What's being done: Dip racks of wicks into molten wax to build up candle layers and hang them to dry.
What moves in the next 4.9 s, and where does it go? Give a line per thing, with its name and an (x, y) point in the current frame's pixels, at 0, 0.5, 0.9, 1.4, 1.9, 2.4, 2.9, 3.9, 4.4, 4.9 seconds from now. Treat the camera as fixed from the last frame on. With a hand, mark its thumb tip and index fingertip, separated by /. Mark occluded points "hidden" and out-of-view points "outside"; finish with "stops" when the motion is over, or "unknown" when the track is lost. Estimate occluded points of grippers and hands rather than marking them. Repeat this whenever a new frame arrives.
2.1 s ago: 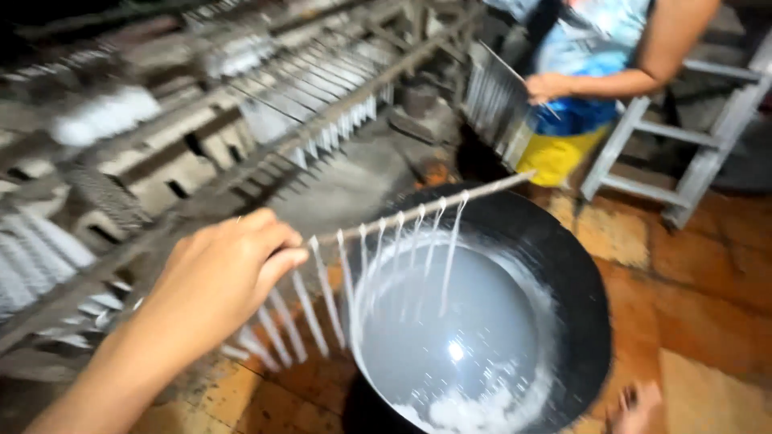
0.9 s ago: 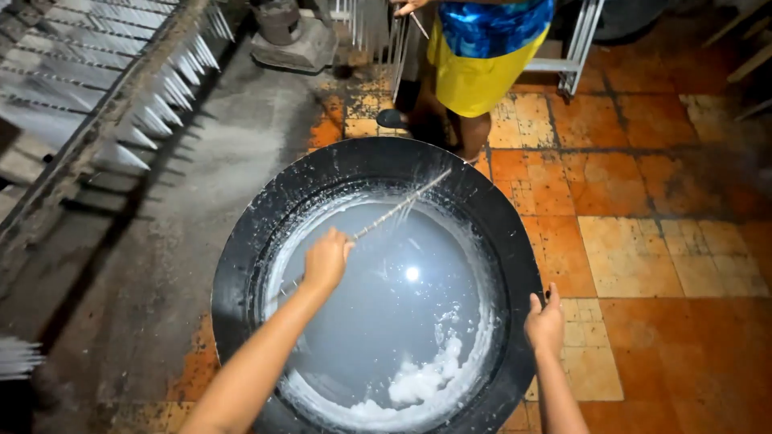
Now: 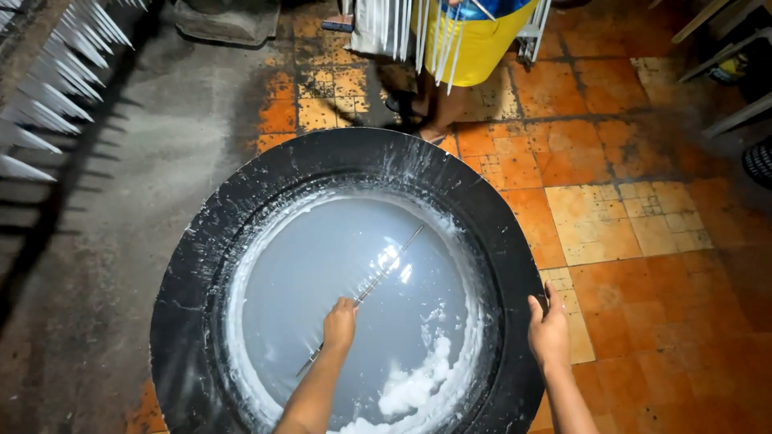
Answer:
wooden stick with hanging wax-coated wicks: (362, 297) (352, 291) (340, 291) (334, 314) (325, 293) (325, 277) (313, 246) (341, 296) (331, 276) (328, 280)
left hand: (357, 310)/(351, 309) (349, 315)/(344, 316) (332, 298)/(319, 304) (317, 329)/(306, 330) (312, 306)/(293, 315) (312, 287)/(293, 298) (303, 259)/(291, 261) (342, 307)/(337, 305) (321, 290)/(315, 290) (313, 292)/(306, 294)
right hand: (534, 298)/(548, 283) (526, 291)/(538, 276) (515, 284)/(530, 268) (517, 285)/(531, 269) (515, 282)/(521, 262) stops

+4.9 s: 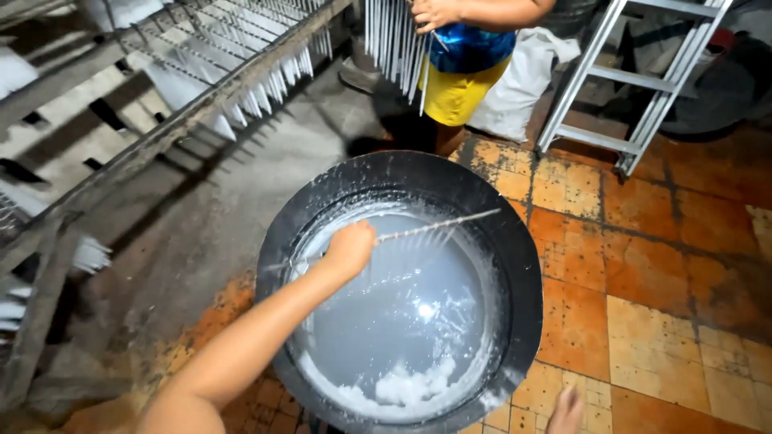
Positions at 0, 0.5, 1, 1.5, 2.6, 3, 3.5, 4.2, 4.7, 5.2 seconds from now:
wooden stick with hanging wax-coated wicks: (384, 240) (390, 225) (382, 231) (385, 280) (400, 242) (412, 251) (402, 253) (404, 253) (425, 261) (429, 264)
left hand: (371, 243)/(366, 243) (376, 233)/(365, 231) (365, 238)/(363, 237) (375, 291)/(373, 286) (385, 246)/(377, 245) (390, 253)/(377, 255) (387, 253)/(374, 256) (381, 257)/(372, 251) (423, 264)/(417, 254) (425, 264)/(419, 242)
right hand: (582, 374)/(588, 374) (651, 269)/(695, 250) (534, 323)/(560, 308) (542, 332)/(564, 313) (545, 280)/(589, 274) (490, 257)/(498, 226) (541, 274)/(573, 246) (447, 257)/(441, 244) (451, 265)/(443, 252) (461, 271)/(455, 253)

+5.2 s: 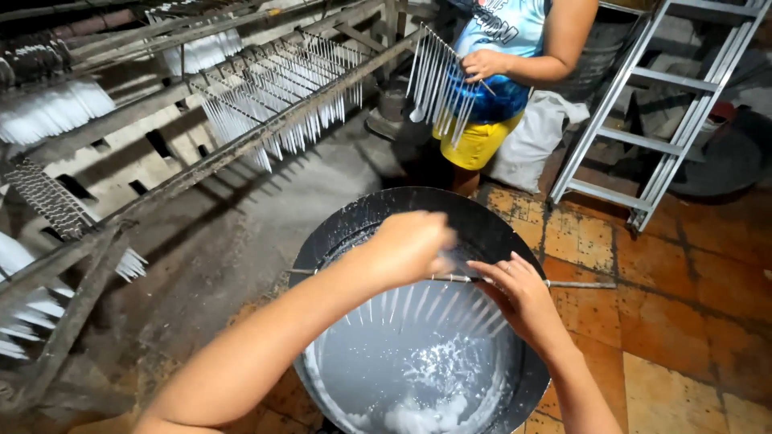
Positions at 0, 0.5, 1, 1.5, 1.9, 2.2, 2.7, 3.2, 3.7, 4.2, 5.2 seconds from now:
wooden stick with hanging wax-coated wicks: (451, 280) (440, 282) (413, 265) (401, 322) (401, 311) (406, 288) (416, 278) (415, 282) (413, 283) (406, 289) (402, 292)
left hand: (450, 274)/(445, 256) (418, 288)/(417, 279) (401, 269)/(395, 264) (391, 328)/(389, 327) (392, 316)/(388, 314) (396, 291)/(389, 287) (404, 281)/(396, 277) (400, 287)/(391, 282) (397, 285)/(388, 280) (391, 291)/(382, 287) (391, 298)/(381, 296)
right hand: (479, 287)/(474, 270) (467, 289)/(463, 264) (532, 344)/(570, 332) (552, 350)/(571, 334) (550, 349)/(569, 331) (549, 346)/(567, 328) (547, 345)/(564, 328) (544, 346)/(562, 323) (535, 328)/(555, 321) (623, 279)/(622, 262) (498, 80)/(526, 18)

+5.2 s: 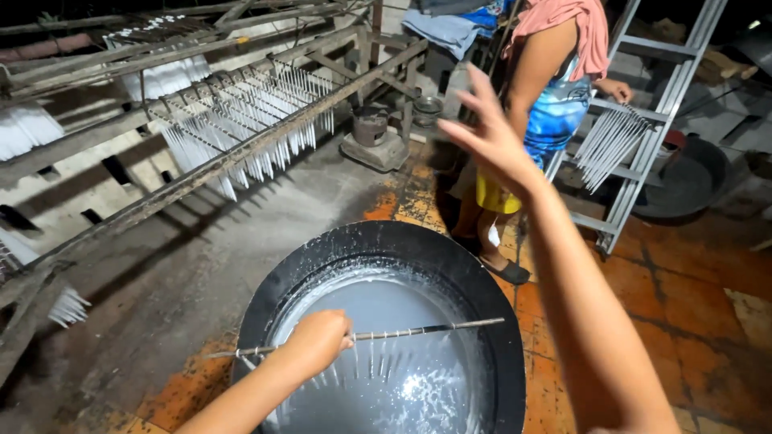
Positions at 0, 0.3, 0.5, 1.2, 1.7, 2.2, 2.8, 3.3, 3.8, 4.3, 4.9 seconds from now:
wooden stick with hanging wax-coated wicks: (362, 339) (366, 333) (366, 318) (377, 294) (374, 350) (377, 316) (386, 309) (398, 316) (411, 327) (407, 342) (401, 355)
left hand: (350, 346)/(339, 344) (350, 338)/(339, 335) (348, 320)/(343, 318) (360, 299)/(357, 294) (362, 360)/(360, 356) (363, 321)/(359, 319) (367, 311)/(361, 305) (374, 318)/(368, 311) (398, 329)/(394, 304) (417, 344)/(416, 333) (371, 351)/(370, 342)
right hand: (446, 127)/(472, 66) (625, 279)/(622, 274) (512, 351)/(529, 341) (517, 364)/(524, 356) (520, 362)/(522, 355) (517, 360)/(525, 350) (447, 312)/(452, 286) (437, 327)/(435, 309) (449, 335)/(446, 320) (448, 350)/(437, 334) (450, 360)/(431, 344)

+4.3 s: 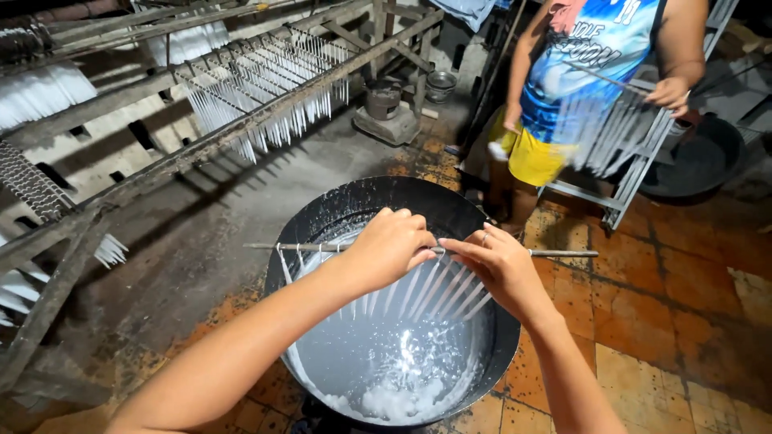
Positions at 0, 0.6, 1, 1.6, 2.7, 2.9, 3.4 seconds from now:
wooden stick with hanging wax-coated wicks: (422, 253) (417, 260) (409, 267) (408, 265) (413, 271) stops
left hand: (430, 256)/(430, 249) (392, 256)/(390, 250) (387, 269)/(383, 265) (385, 266)/(381, 262) (395, 279)/(389, 268) (399, 278)/(395, 268) (404, 278)/(395, 272)
right hand: (457, 258)/(448, 244) (458, 264)/(443, 251) (446, 270)/(431, 257) (445, 267)/(427, 252) (444, 273)/(429, 257) stops

